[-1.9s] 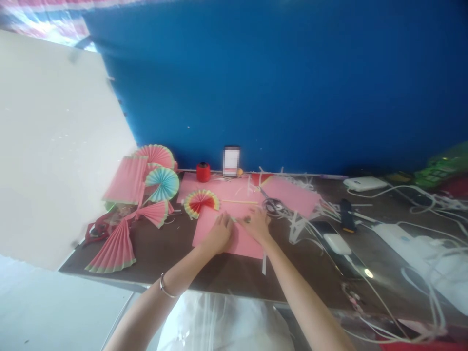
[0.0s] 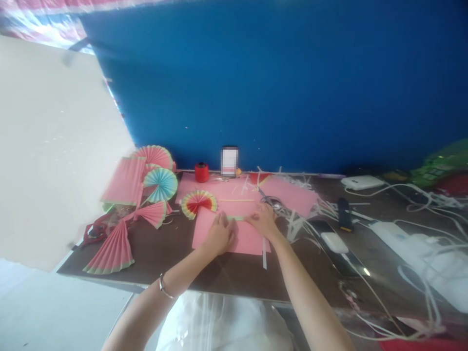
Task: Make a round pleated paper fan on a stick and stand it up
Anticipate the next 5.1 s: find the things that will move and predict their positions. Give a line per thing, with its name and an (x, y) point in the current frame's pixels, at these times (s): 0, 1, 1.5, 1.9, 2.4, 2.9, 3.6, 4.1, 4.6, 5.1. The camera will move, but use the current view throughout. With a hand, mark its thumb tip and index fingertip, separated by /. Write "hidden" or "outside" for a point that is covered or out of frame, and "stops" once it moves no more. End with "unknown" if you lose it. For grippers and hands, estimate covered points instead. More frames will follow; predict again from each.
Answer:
light green paper strip: (236, 217) (236, 218) (235, 215) (235, 213) (229, 220) (229, 220) (227, 216) (225, 214) (221, 210) (217, 208)
left hand: (232, 232)/(234, 219) (233, 232)/(237, 220) (225, 217)/(227, 214) (227, 215)/(223, 214) (229, 218)/(230, 219) (228, 222)/(233, 220) (227, 217)/(222, 205) (221, 208)/(221, 209) unknown
right hand: (244, 217)/(250, 221) (247, 215)/(251, 214) (246, 210)/(249, 211) (241, 214)/(243, 207) (232, 220)/(231, 221) (233, 218)/(233, 223) (232, 218)/(230, 221) (230, 216)/(231, 218) stops

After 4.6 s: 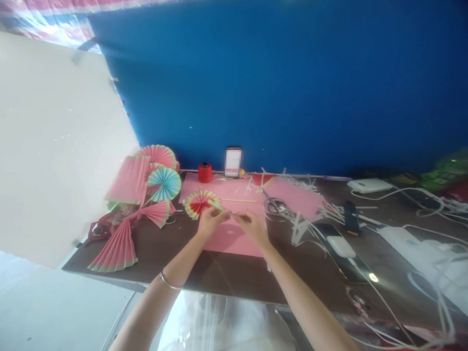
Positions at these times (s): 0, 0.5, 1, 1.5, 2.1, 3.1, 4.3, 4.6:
light green paper strip: (225, 211) (221, 209) (221, 209) (217, 207) (216, 207) (238, 224) (237, 217) (238, 217)
right hand: (235, 215)/(234, 218) (233, 214)/(233, 219) (235, 211)/(234, 212) (234, 214)/(234, 218) (236, 211)/(234, 217) (236, 212)/(235, 215) (243, 208)/(240, 211) (245, 207)/(244, 209)

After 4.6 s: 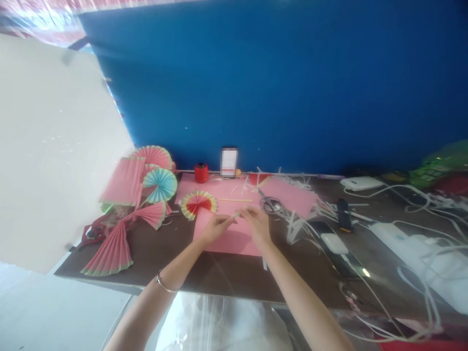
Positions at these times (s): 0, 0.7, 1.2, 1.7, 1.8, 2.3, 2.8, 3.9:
left hand: (235, 219)/(239, 224) (232, 216)/(236, 223) (224, 220)/(222, 227) (226, 217)/(224, 220) (229, 215)/(226, 220) (231, 211)/(230, 219) (233, 218)/(229, 222) (235, 214)/(234, 219)
right hand: (242, 207)/(240, 209) (241, 209)/(242, 207) (239, 218)/(232, 217) (237, 217)/(229, 214) (237, 215)/(230, 212) (238, 211)/(231, 208) (236, 213)/(236, 212) (237, 209)/(237, 213)

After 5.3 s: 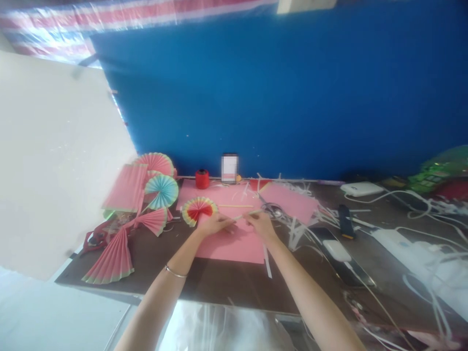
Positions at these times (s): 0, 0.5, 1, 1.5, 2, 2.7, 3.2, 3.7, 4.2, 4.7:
light green paper strip: (238, 216) (239, 214) (238, 211) (231, 213) (232, 216) (242, 229) (235, 220) (229, 214) stops
left hand: (236, 221)/(238, 224) (235, 222)/(235, 217) (230, 212)/(231, 209) (231, 215)/(233, 214) (233, 215)/(235, 218) (235, 214)/(235, 214) (226, 207)/(228, 208) (218, 200)/(219, 201) stops
right hand: (242, 212)/(246, 221) (249, 208)/(254, 218) (248, 209)/(252, 217) (240, 216)/(235, 213) (237, 221)/(233, 222) (234, 217)/(235, 224) (234, 221)/(234, 227) (236, 217)/(235, 223) (237, 217)/(235, 222) (238, 219)/(239, 229)

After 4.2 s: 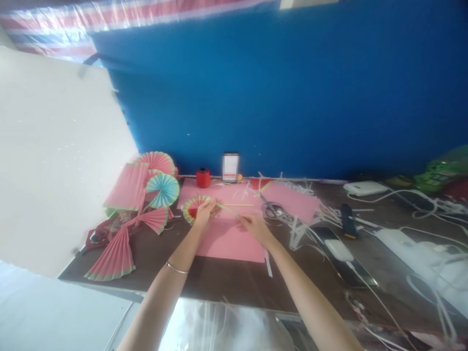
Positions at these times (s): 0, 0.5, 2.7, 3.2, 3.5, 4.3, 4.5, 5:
light green paper strip: (230, 213) (230, 212) (231, 227) (230, 229) (235, 232) stops
thin roll of double-sided tape: hidden hidden hidden (306, 188) (287, 194) (236, 211) (232, 214) (229, 213)
left hand: (216, 198)/(217, 199) (217, 199)/(217, 198) (229, 211)/(230, 209) (230, 213)/(231, 213) (231, 217)/(231, 217) (231, 216)/(226, 221) (231, 217)/(232, 220) (235, 217)/(236, 219)

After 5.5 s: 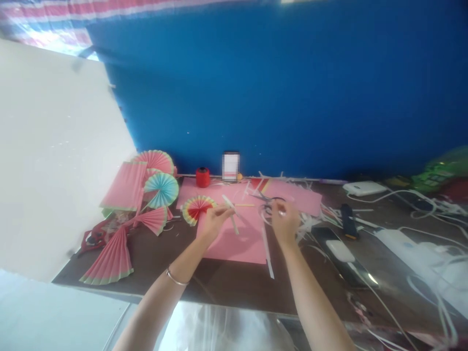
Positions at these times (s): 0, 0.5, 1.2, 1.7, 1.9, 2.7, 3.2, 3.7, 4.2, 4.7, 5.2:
light green paper strip: (238, 229) (240, 224) (237, 209) (239, 208) (239, 207) (240, 206) (240, 205) (240, 206) (240, 206) (240, 206) (226, 216)
thin roll of double-sided tape: (234, 211) (239, 209) (245, 206) (245, 212) (245, 212) (244, 212) (243, 211) (243, 211) (243, 211) (243, 210) (238, 202)
right hand: (273, 205)/(271, 203) (250, 211)/(245, 208) (258, 205)/(253, 204) (256, 208)/(254, 202) (255, 208)/(255, 204) (256, 209)/(253, 206) (257, 208)/(251, 209) (257, 208)/(252, 208) (257, 207)/(253, 207) (257, 208)/(254, 207) (271, 202)/(260, 200)

